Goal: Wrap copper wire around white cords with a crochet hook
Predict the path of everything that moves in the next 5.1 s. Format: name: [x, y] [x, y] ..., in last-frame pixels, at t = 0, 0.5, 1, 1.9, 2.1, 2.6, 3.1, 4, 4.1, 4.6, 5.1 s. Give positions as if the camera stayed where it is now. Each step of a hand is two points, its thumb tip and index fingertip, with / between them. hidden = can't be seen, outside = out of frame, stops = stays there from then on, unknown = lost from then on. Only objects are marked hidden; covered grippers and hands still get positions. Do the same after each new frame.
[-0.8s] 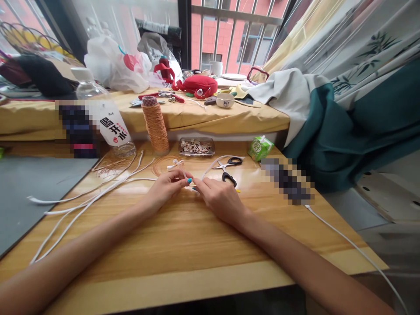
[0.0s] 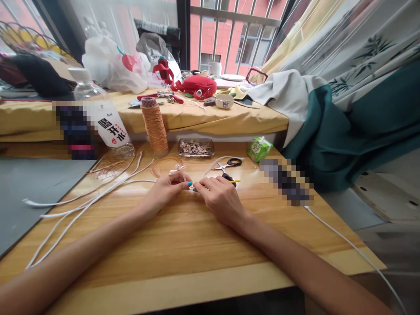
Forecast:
yellow tweezer-like hook tool: [231, 182] [232, 183] [234, 184] [232, 181] [236, 184] hidden hidden hidden hidden [238, 194] [239, 186]
left hand: [192, 183]/[191, 184] [191, 178]/[189, 184] [190, 179]/[190, 183] [193, 181]/[188, 191] [195, 184]/[190, 191] [192, 185]/[191, 193] [191, 180]/[185, 191] [194, 184]/[191, 187] [193, 183]/[191, 188] [191, 179]/[184, 187] [193, 181]/[193, 184]
right hand: [200, 187]/[198, 187] [198, 188]/[195, 182] [198, 189]/[195, 186] [199, 188]/[198, 191] [202, 189]/[201, 194] [203, 189]/[200, 198] [201, 184]/[196, 181] [202, 188]/[199, 189] [203, 188]/[199, 190] [198, 188]/[197, 189] [204, 183]/[199, 185]

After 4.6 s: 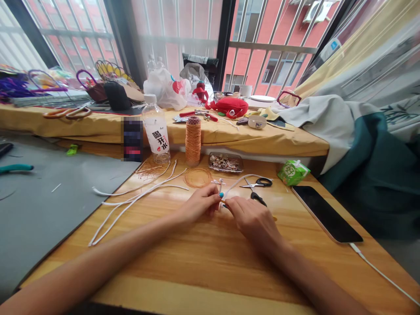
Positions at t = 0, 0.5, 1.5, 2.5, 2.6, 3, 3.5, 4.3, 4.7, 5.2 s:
yellow tweezer-like hook tool: [274, 219] [274, 210] hidden hidden hidden [264, 206] hidden hidden hidden [249, 189]
small wire-wrapped white cord piece: [221, 192] [223, 192] [221, 195] [224, 194] [223, 197] [220, 201] [220, 201] [220, 202] [224, 198] [219, 196]
left hand: [225, 194]/[216, 201] [227, 197]/[224, 199] [225, 193]/[217, 200] [225, 190]/[219, 204] [221, 184]/[215, 199] [221, 192]/[221, 191] [221, 192]/[219, 193] [220, 193]/[219, 195] [223, 191]/[226, 192] [221, 188]/[215, 193]
right hand: [231, 204]/[228, 205] [236, 200]/[230, 201] [231, 202]/[226, 200] [233, 199]/[228, 202] [234, 199]/[228, 200] [228, 203]/[224, 200] [230, 206]/[222, 201] [231, 205]/[223, 207] [238, 202]/[228, 204] [238, 191]/[237, 191]

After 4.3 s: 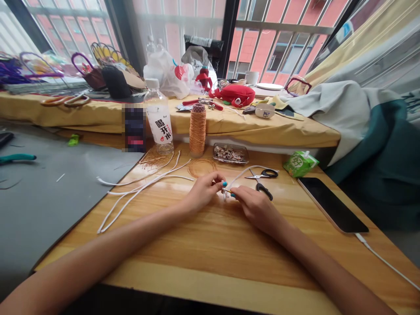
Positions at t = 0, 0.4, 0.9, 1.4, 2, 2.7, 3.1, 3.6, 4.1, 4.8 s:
yellow tweezer-like hook tool: hidden hidden [257, 179] [252, 186] [248, 186] [267, 192] [280, 192] [272, 189] [262, 197] [261, 207]
small wire-wrapped white cord piece: [226, 192] [230, 189] [226, 187] [234, 190] [230, 192] [230, 205] [229, 211] [229, 206] [229, 202] [231, 199]
left hand: [226, 183]/[225, 186] [230, 182]/[232, 182] [228, 179]/[221, 184] [232, 184]/[228, 194] [228, 187]/[228, 192] [226, 203]/[228, 203] [229, 212]/[231, 206] [227, 207]/[231, 207] [228, 200]/[229, 203] [228, 198]/[232, 201]
right hand: [237, 196]/[229, 197] [245, 192]/[234, 195] [246, 181]/[243, 181] [237, 186]/[237, 195] [239, 187]/[237, 179] [243, 182]/[245, 185] [250, 177]/[242, 184] [244, 180]/[238, 187] [237, 190]/[236, 194] [234, 193]/[233, 197]

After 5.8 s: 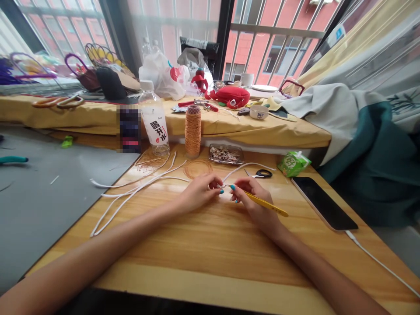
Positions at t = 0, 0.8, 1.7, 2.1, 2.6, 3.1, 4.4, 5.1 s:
yellow tweezer-like hook tool: [260, 201] [259, 206] [252, 207] [266, 190] [267, 190] [258, 194] [256, 199] [258, 198]
small wire-wrapped white cord piece: [222, 187] [224, 187] [222, 190] [225, 192] [226, 200] [225, 204] stops
left hand: [222, 190]/[223, 187] [222, 190]/[221, 192] [220, 191]/[225, 187] [223, 190]/[224, 186] [221, 196]/[229, 196] [221, 200]/[227, 203] stops
right hand: [234, 187]/[235, 186] [236, 188]/[235, 188] [228, 193]/[228, 190] [244, 177]/[243, 178] [246, 178]/[246, 188] [237, 185]/[242, 196] stops

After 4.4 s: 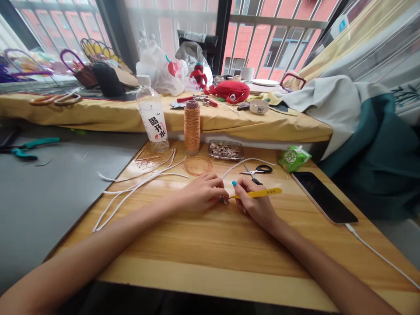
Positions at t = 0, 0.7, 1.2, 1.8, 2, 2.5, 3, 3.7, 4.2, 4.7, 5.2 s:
yellow tweezer-like hook tool: [256, 193] [258, 192] [253, 198] [256, 194] [254, 198] [267, 191] [269, 184] [225, 215] [230, 217] [227, 212] [185, 201]
small wire-wrapped white cord piece: [224, 199] [225, 200] [224, 199] [226, 200] [223, 200] [224, 193] [230, 149] hidden hidden hidden hidden
long white cord: [136, 188] [136, 188] [136, 188] [136, 188] [136, 188] [136, 188] [136, 188] [148, 180] [187, 164] [267, 200] [250, 202]
left hand: [222, 197]/[227, 201] [222, 196]/[227, 201] [221, 198]/[227, 201] [222, 197]/[226, 202] [219, 199]/[225, 202] [222, 191]/[223, 190] [226, 155]/[222, 154] [141, 183]/[142, 186] [193, 166]/[188, 174] [239, 230]/[239, 227] [210, 183]/[198, 190]
right hand: [234, 184]/[238, 194] [237, 182]/[241, 193] [233, 185]/[236, 195] [233, 185]/[236, 197] [232, 186]/[236, 197] [246, 176]/[247, 188] [251, 172]/[250, 182] [222, 205]/[212, 202] [229, 193]/[219, 183] [249, 169]/[249, 179] [230, 181]/[228, 186]

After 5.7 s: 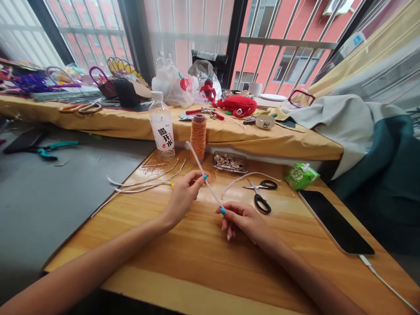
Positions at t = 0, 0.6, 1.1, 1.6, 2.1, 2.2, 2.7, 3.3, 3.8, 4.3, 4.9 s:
long white cord: [217, 200] [220, 202] [229, 214] [224, 209] [220, 207] [219, 205] [237, 193] [238, 194] [238, 204] stops
left hand: [209, 181]/[211, 180] [211, 195]/[222, 191] [216, 194]/[219, 192] [215, 194]/[218, 197] [216, 194]/[210, 206] [215, 192]/[208, 203] [216, 190]/[214, 204] [217, 206]/[222, 212] [228, 224]/[226, 232] [228, 221]/[231, 230] [230, 226]/[228, 234]
right hand: [222, 210]/[218, 215] [228, 199]/[219, 212] [224, 211]/[214, 209] [224, 208]/[218, 214] [222, 210]/[217, 217] [222, 210]/[216, 214] [238, 193]/[231, 184] [241, 189]/[235, 190] [241, 189]/[235, 192] [245, 188]/[242, 179] [246, 187]/[240, 188]

